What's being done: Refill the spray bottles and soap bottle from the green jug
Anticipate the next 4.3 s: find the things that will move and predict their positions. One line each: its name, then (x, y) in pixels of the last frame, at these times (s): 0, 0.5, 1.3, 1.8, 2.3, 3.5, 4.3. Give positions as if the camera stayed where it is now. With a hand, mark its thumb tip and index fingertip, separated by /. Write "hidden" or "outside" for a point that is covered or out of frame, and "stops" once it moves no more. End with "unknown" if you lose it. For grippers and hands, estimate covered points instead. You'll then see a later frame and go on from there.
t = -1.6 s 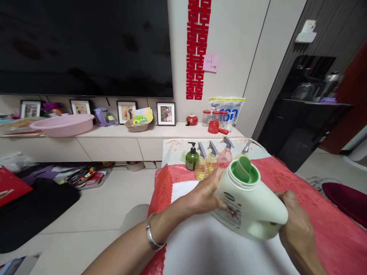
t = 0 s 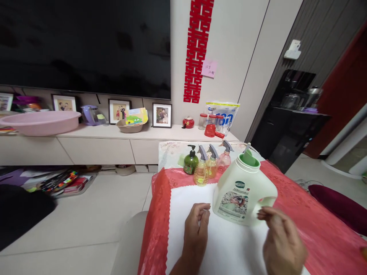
left hand: (207, 209)/(210, 208) (194, 205)/(197, 227) (191, 204)/(195, 227) (192, 204)/(195, 226) (195, 205)/(197, 227) (192, 203)/(198, 226) (191, 202)/(202, 215)
right hand: (271, 214)/(266, 211) (213, 210)/(212, 227) (214, 203)/(211, 225) (213, 204)/(211, 225) (212, 203)/(210, 225) (203, 202)/(203, 219) (196, 156)/(203, 149)

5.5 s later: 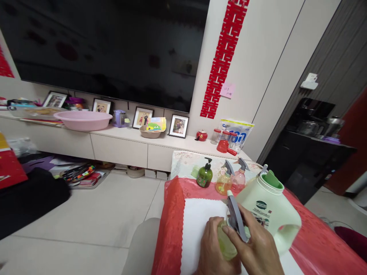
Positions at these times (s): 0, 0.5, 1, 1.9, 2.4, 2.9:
yellow spray bottle: (227, 240) (227, 239) (226, 241) (231, 244) (234, 245) (223, 233)
grey and green trigger spray head: (235, 215) (232, 214) (235, 227) (244, 223) (287, 221) hidden
right hand: (229, 226)/(233, 203) (230, 224)/(243, 199) (230, 225)/(246, 196) (234, 225)/(242, 196) (270, 218)/(273, 191) unknown

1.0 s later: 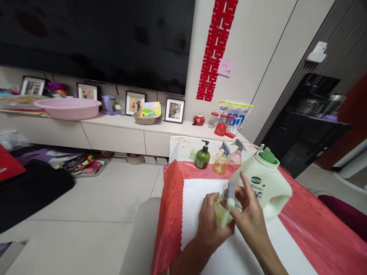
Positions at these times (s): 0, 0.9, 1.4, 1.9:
grey and green trigger spray head: (229, 200) (238, 196) (280, 192) hidden
right hand: (225, 199)/(241, 173) (229, 199)/(238, 174) (264, 191)/(268, 166) unknown

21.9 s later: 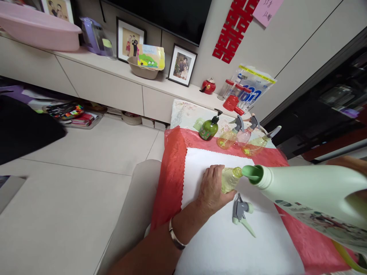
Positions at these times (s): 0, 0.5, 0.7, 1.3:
yellow spray bottle: (229, 180) (229, 180) (229, 178) (219, 168)
left hand: (232, 190)/(226, 168) (233, 190)/(226, 168) (232, 190)/(226, 168) (229, 178)/(216, 158)

